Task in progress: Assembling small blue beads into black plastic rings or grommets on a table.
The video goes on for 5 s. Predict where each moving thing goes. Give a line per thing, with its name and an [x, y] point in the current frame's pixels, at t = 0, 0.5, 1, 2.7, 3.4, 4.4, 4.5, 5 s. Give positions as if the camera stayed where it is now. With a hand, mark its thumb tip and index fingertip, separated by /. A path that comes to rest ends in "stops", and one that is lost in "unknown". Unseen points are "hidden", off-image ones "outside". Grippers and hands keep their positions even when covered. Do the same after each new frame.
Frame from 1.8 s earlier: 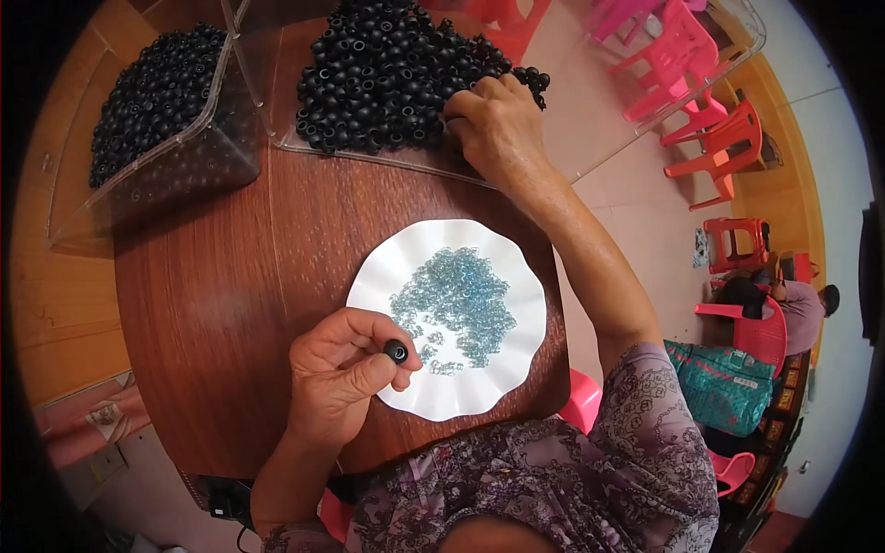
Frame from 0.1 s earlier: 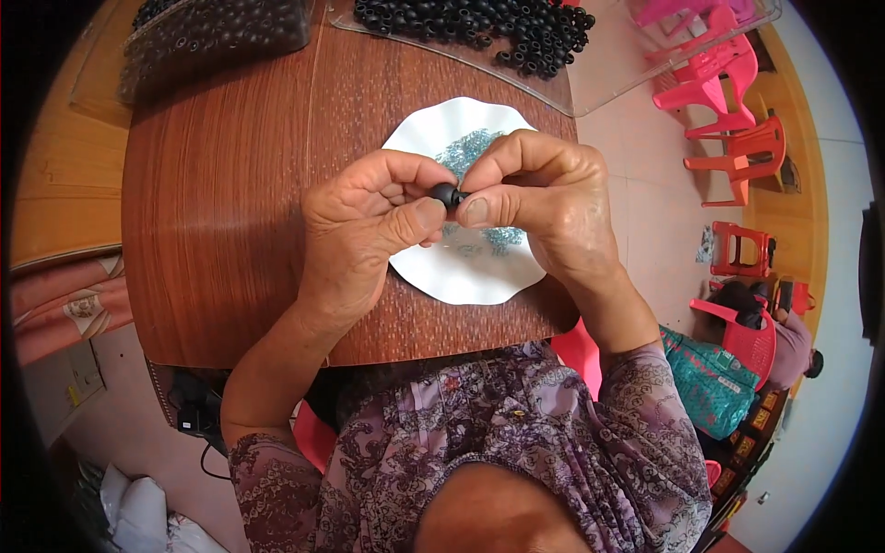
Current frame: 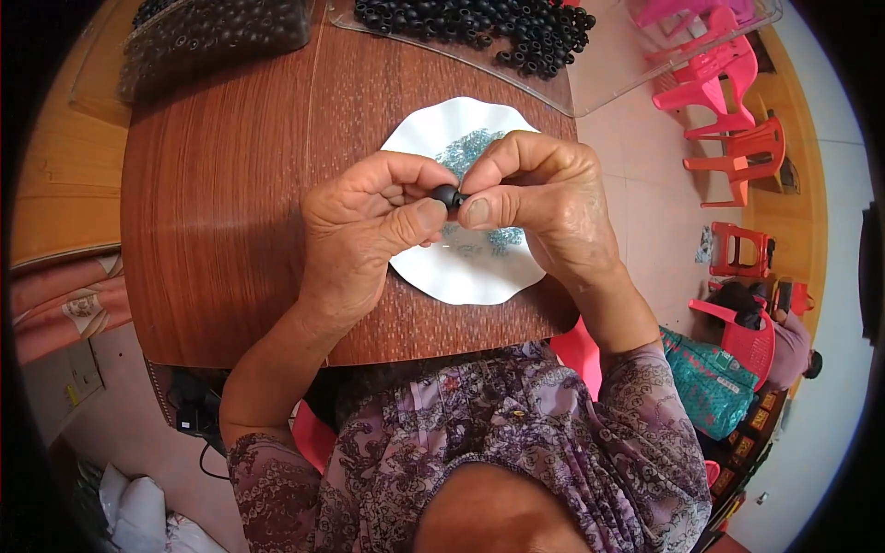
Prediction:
small black plastic plug: [460, 199] [466, 204] [468, 218] hidden hidden hidden hidden hidden
left hand: [440, 208]/[444, 174] [443, 204]/[415, 149] [452, 210]/[396, 114] [161, 45]/[163, 25] [418, 216]/[434, 203] [488, 47]/[488, 44] [486, 49]/[487, 48] [430, 116]/[444, 104]
right hand: [464, 215]/[472, 190] [462, 224]/[437, 145] [463, 243]/[442, 196] [485, 207]/[479, 197] [487, 251]/[481, 239] [479, 272]/[473, 253] [482, 271]/[470, 248] [496, 199]/[503, 180]

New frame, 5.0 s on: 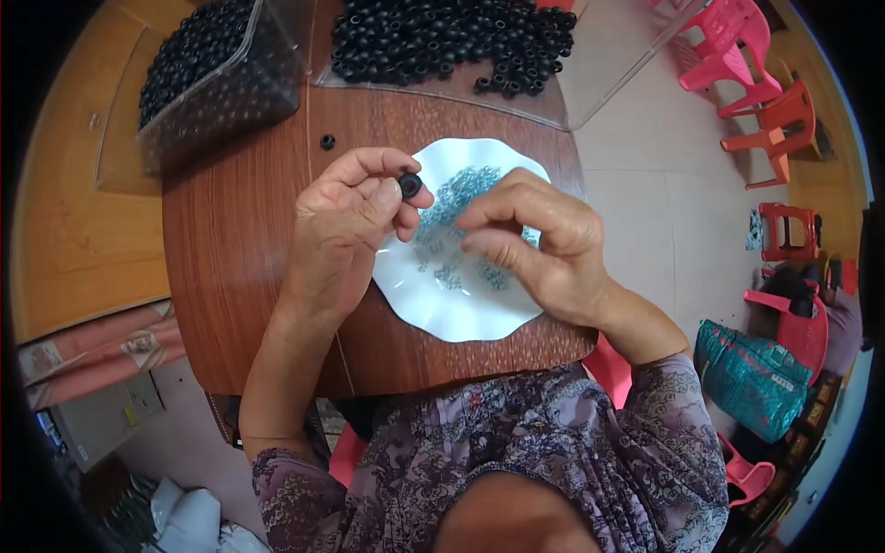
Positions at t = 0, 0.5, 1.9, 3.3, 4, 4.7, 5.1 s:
black plastic ring: [408, 184] [414, 224] [406, 222] [428, 241] stops
left hand: [396, 178]/[411, 159] [403, 229]/[417, 204] [398, 228]/[416, 210] [420, 245]/[433, 230] [413, 244]/[430, 231] stops
right hand: [471, 246]/[473, 228] [454, 246]/[453, 215] [463, 180]/[457, 158] [472, 70]/[465, 53] [500, 66]/[487, 47] [460, 43]/[454, 33] [440, 51]/[438, 44]

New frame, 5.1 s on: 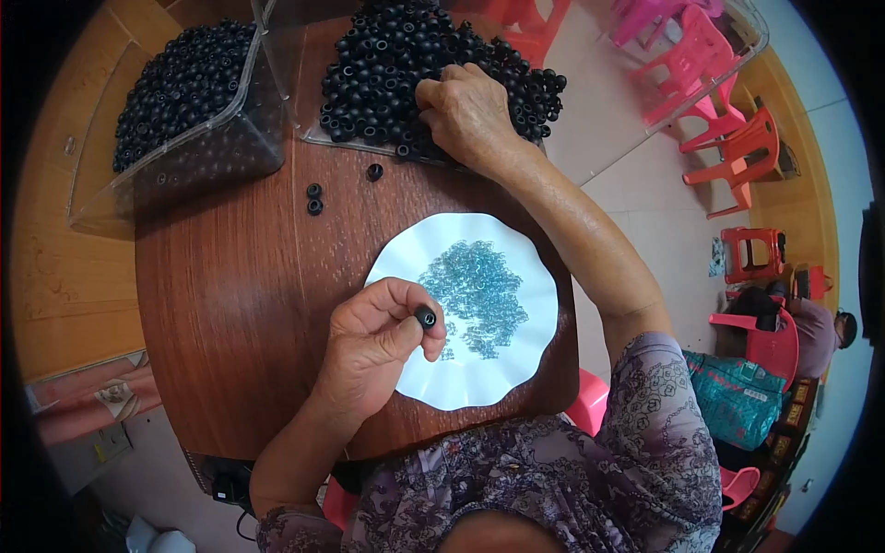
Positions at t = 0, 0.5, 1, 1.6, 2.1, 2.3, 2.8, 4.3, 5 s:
black plastic ring: [426, 317] [425, 316] [421, 304] [432, 310] [435, 311] [436, 311] [435, 312] [446, 333] hidden
small black plastic plug: hidden hidden [455, 292] [451, 316] [447, 320] [450, 317] [448, 320] hidden hidden
left hand: [416, 321]/[430, 309] [415, 320]/[426, 306] [410, 312]/[419, 289] [421, 320]/[431, 292] [426, 319]/[433, 293] [429, 319]/[435, 293] [431, 321]/[434, 296] [447, 340]/[434, 280] [119, 112]/[112, 91]
right hand: [431, 109]/[429, 100] [464, 174]/[446, 155] [461, 306]/[457, 277] [453, 327]/[458, 306] [454, 330]/[452, 314] [453, 324]/[457, 309] [458, 324]/[452, 308] [458, 351]/[443, 316] [442, 178]/[424, 167]

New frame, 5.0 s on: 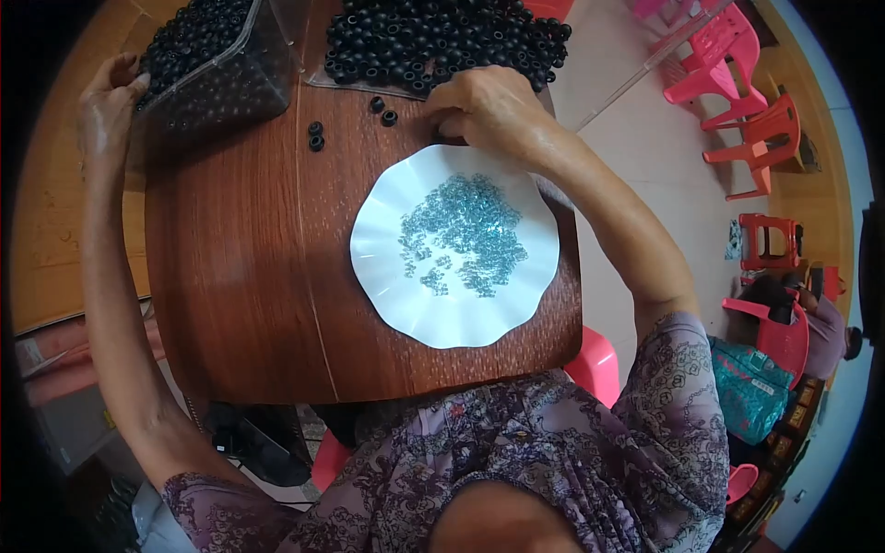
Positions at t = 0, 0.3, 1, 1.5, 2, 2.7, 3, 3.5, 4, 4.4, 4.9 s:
black plastic ring: hidden hidden [429, 204] [419, 216] [414, 213] [408, 209] [395, 202] [402, 203] [413, 222] [419, 225] [424, 235]
small blue spring: hidden hidden hidden hidden hidden hidden hidden hidden [454, 269] [458, 256] [434, 258]
left hand: [139, 68]/[132, 51] [189, 86]/[187, 50] [419, 213]/[422, 182] [406, 232]/[410, 202] [395, 222]/[410, 201] [401, 222]/[406, 197] [382, 224]/[398, 198] [383, 226]/[396, 201] [402, 241]/[410, 216] [413, 244]/[414, 216] [422, 256]/[413, 226]
right hand: [451, 120]/[432, 110] [459, 124]/[444, 115] [441, 208]/[437, 186] [430, 208]/[432, 206] [427, 219]/[426, 221] [430, 228]/[422, 215] [472, 238]/[458, 229] [466, 299]/[468, 291] [467, 276]/[468, 261] [469, 266]/[468, 248] [444, 263]/[444, 250]

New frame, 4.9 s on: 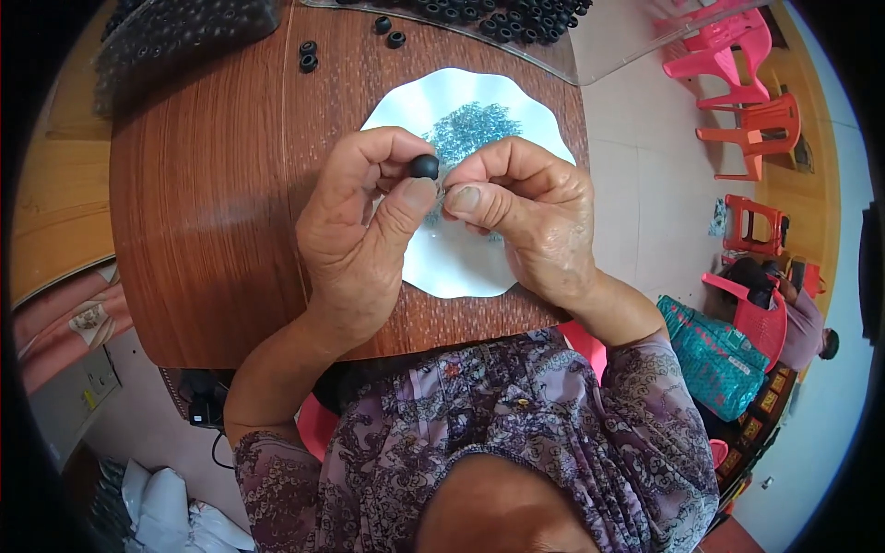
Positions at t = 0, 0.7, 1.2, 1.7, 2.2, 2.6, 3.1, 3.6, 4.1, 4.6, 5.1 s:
black plastic ring: [423, 167] [437, 179] [436, 174] [432, 177] [439, 188] [439, 210] [433, 184] [429, 193] [427, 164] [423, 174] [441, 195]
small blue spring: [442, 191] [446, 213] [455, 205] [447, 207] [475, 205] [495, 203] [464, 183] hidden hidden hidden [446, 195]
left hand: [430, 188]/[420, 150] [437, 184]/[440, 166] [438, 192]/[433, 166] [436, 191]/[429, 166] [436, 193]/[436, 179] [428, 213]/[437, 196] [427, 199]/[432, 166] [426, 207]/[429, 173] [414, 173]/[422, 148] [415, 183]/[426, 159] [435, 200]/[441, 185]
right hand: [456, 197]/[453, 182] [471, 226]/[468, 221] [460, 219]/[476, 196] [461, 220]/[466, 200] [464, 291]/[446, 277] [500, 215]/[512, 197] [476, 202]/[486, 170] [476, 217]/[456, 188] [450, 177]/[456, 156] [454, 198]/[450, 173] outside

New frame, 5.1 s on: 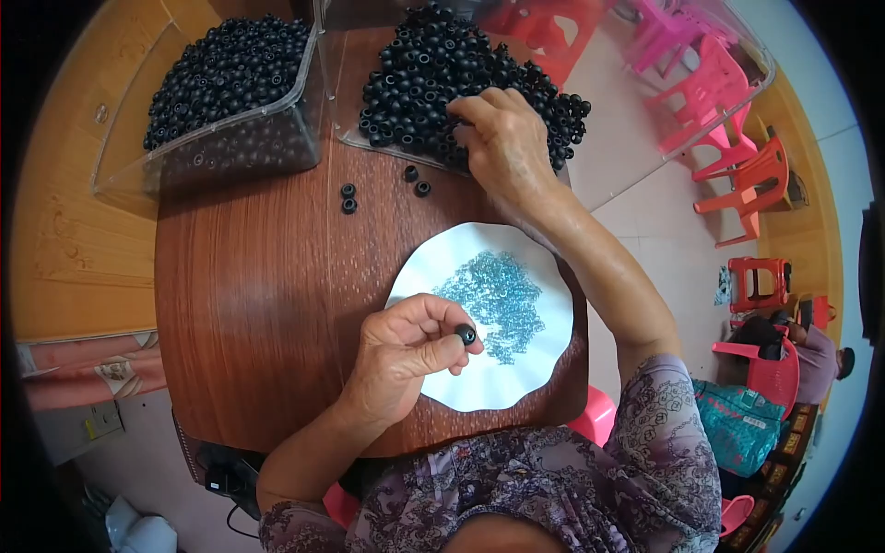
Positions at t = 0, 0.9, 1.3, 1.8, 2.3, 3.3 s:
right hand: [466, 130]/[455, 109] [452, 101]/[449, 86] [515, 131]/[517, 116] [500, 115]/[499, 107] [486, 114]/[476, 100] [486, 352]/[493, 330]

